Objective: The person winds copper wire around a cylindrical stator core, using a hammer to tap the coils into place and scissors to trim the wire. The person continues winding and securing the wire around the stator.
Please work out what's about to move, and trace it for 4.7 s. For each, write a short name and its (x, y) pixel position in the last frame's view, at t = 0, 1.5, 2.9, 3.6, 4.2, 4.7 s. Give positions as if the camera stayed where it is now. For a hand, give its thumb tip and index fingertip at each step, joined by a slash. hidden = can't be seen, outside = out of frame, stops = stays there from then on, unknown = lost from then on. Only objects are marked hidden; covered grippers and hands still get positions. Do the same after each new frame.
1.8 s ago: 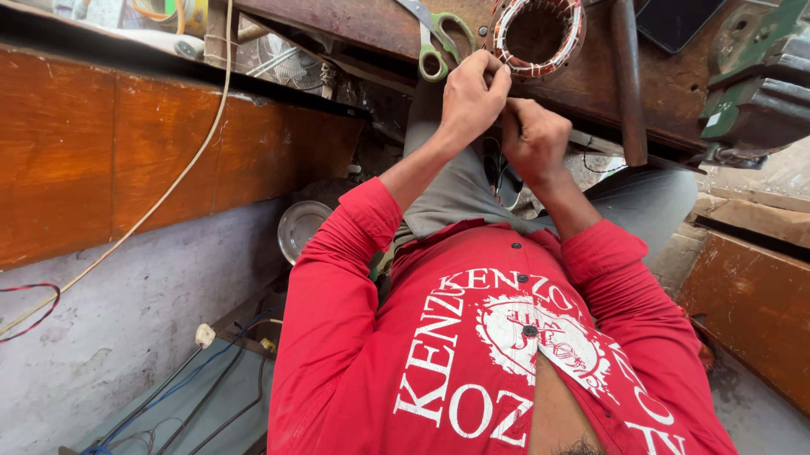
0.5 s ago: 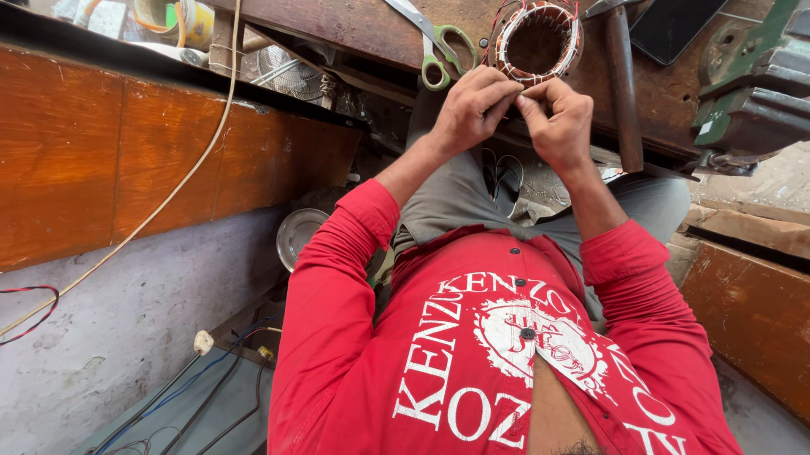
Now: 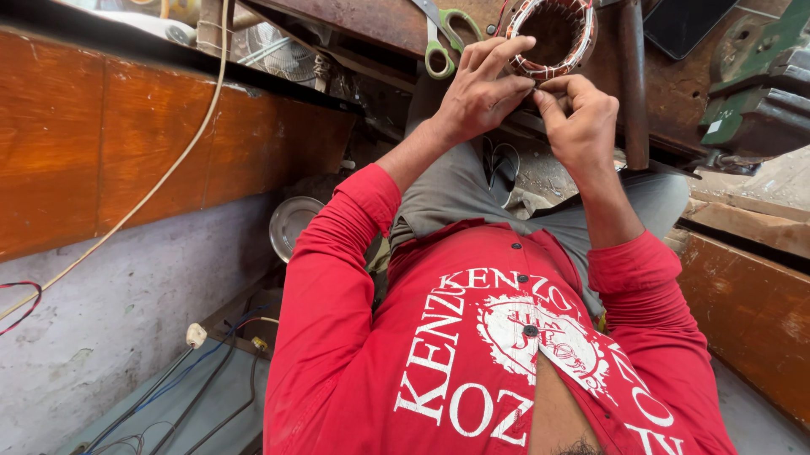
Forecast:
left hand: (525, 94)/(528, 83) (523, 84)/(515, 81) (533, 92)/(543, 88) (527, 93)/(533, 87) (511, 84)/(506, 82) (505, 76)/(497, 81)
right hand: (537, 92)/(542, 89) (540, 86)/(549, 90) (553, 83)/(558, 78) (560, 84)/(569, 86) (530, 113)/(534, 112) (543, 106)/(549, 107)

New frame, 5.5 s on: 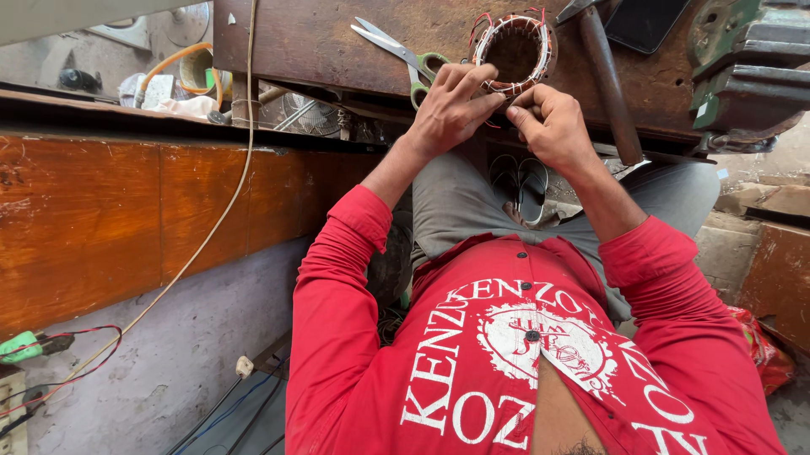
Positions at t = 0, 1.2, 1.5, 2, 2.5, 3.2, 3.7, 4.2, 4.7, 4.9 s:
left hand: (494, 110)/(500, 95) (496, 116)/(499, 114) (494, 133)/(497, 129) (486, 110)/(495, 94) (490, 97)/(492, 86) (488, 119)/(483, 111) (492, 84)/(485, 80) (493, 98)/(491, 81) (490, 103)/(496, 91) (492, 96)/(489, 89)
right hand: (511, 109)/(513, 111) (498, 139)/(502, 139) (494, 115)/(497, 111) (504, 123)/(506, 119) (505, 146)/(507, 147) (491, 101)/(490, 106) (498, 103)/(496, 96) (501, 101)/(507, 93) (496, 100)/(502, 93) (495, 97)/(502, 94)

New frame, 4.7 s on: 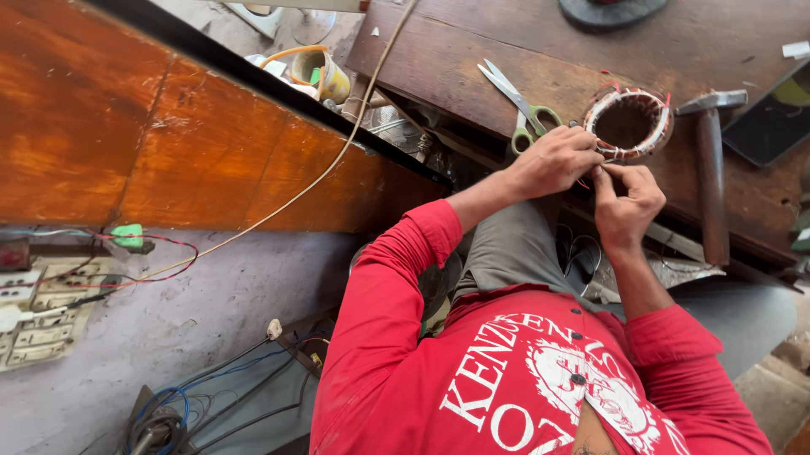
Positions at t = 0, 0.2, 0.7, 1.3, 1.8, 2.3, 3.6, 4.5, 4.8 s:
left hand: (589, 168)/(599, 159) (594, 163)/(593, 156) (591, 160)/(586, 156) (594, 152)/(589, 158) (591, 150)/(588, 152) (595, 166)/(602, 157) (598, 160)/(589, 159) (602, 165)/(607, 154) (600, 167)/(606, 155)
right hand: (598, 167)/(606, 163) (597, 164)/(605, 163) (607, 160)/(613, 162) (596, 170)/(602, 171) (602, 164)/(608, 165) (612, 163)/(613, 164) (620, 170)/(624, 169) (618, 162)/(619, 158) (609, 165)/(610, 153)

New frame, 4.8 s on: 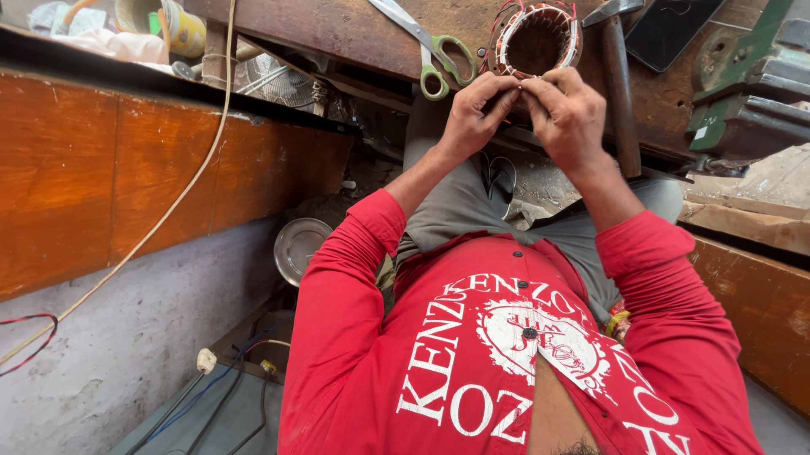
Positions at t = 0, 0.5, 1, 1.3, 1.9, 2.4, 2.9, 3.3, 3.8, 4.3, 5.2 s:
green-handled scissors: (429, 45) (429, 45) (429, 45) (429, 45) (429, 45) (439, 55) (502, 92) (587, 163) (573, 153) (572, 149) (535, 169)
left hand: (515, 96)/(519, 83) (514, 92)/(516, 95) (516, 97)/(519, 90) (516, 97)/(520, 87) (518, 86)/(501, 65) (443, 88)/(438, 95) (483, 149)/(484, 127) (541, 106)/(530, 72) (496, 89)/(497, 62) (510, 100)/(507, 93) (493, 84)/(494, 86)
right hand: (524, 93)/(523, 81) (515, 107)/(521, 102) (543, 90)/(549, 84) (526, 95)/(530, 86) (545, 104)/(551, 99) (505, 131)/(508, 115) (497, 159)/(517, 105) (557, 209)/(565, 173) (545, 207)/(550, 171) (548, 200)/(552, 167) (524, 218)/(524, 198)

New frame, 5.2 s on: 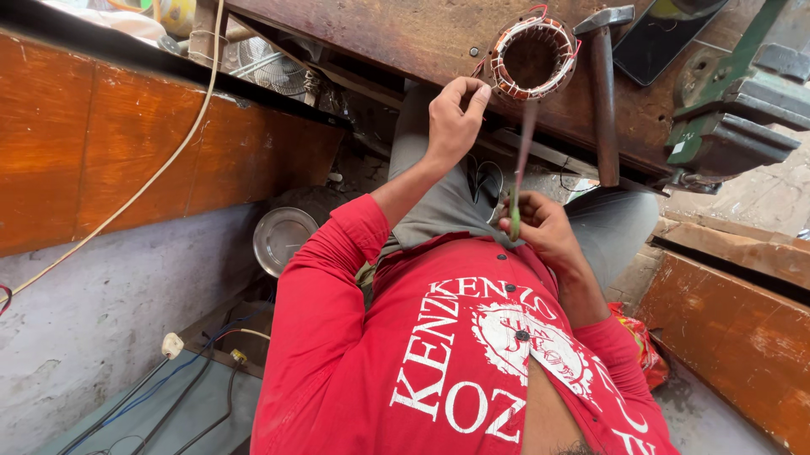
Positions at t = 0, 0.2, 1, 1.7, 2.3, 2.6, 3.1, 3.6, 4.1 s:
green-handled scissors: (520, 174) (498, 174) (492, 112) (483, 110) (467, 129) (461, 92) outside outside outside
left hand: (485, 88)/(486, 90) (484, 84)/(489, 91) (480, 87)/(474, 92) (469, 82)/(463, 86) (412, 33)/(412, 38) (347, 75)/(356, 84) (387, 180)/(368, 184) (435, 23)/outside (452, 1)/outside
right hand: (506, 222)/(507, 203) (505, 214)/(494, 207) (532, 145)/(470, 145) (522, 141)/(469, 143) (467, 166)/(464, 149) (456, 141)/(458, 118) (435, 85)/(454, 21) (564, 108)/(585, 89) (580, 87)/(598, 66)

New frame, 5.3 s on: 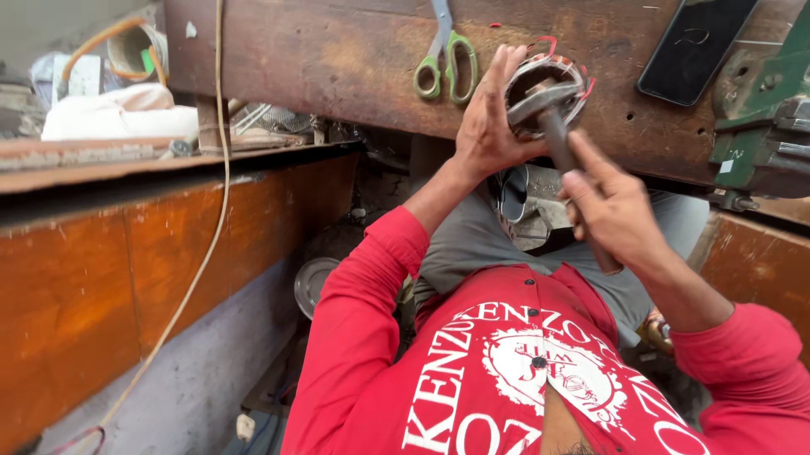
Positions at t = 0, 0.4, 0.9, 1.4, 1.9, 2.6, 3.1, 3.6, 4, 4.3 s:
copper-wound stator core: (544, 96) (550, 84) (550, 76) (547, 77) (553, 85) (543, 95) (529, 91) (561, 124) (592, 183) (558, 115)
wooden-handled hammer: (567, 158) (586, 136) (612, 129) (593, 128) (595, 149) (615, 217) (619, 227) (627, 218) (639, 199) (619, 259)
left hand: (559, 142)/(495, 57) (570, 128)/(505, 41) (574, 122)/(507, 33) (572, 125)/(499, 38) (568, 137)/(516, 48) (506, 130)/(509, 112) (532, 144)/(523, 123) (503, 149)/(526, 144) (510, 187)/(521, 182) (498, 137)/(515, 127)
right hand: (578, 178)/(586, 134) (580, 160)/(588, 115) (611, 161)/(612, 110) (584, 163)/(596, 117) (594, 181)/(609, 134) (615, 236)/(632, 194) (621, 239)/(639, 198) (628, 242)/(659, 196) (641, 220)/(657, 170) (616, 282)/(631, 240)

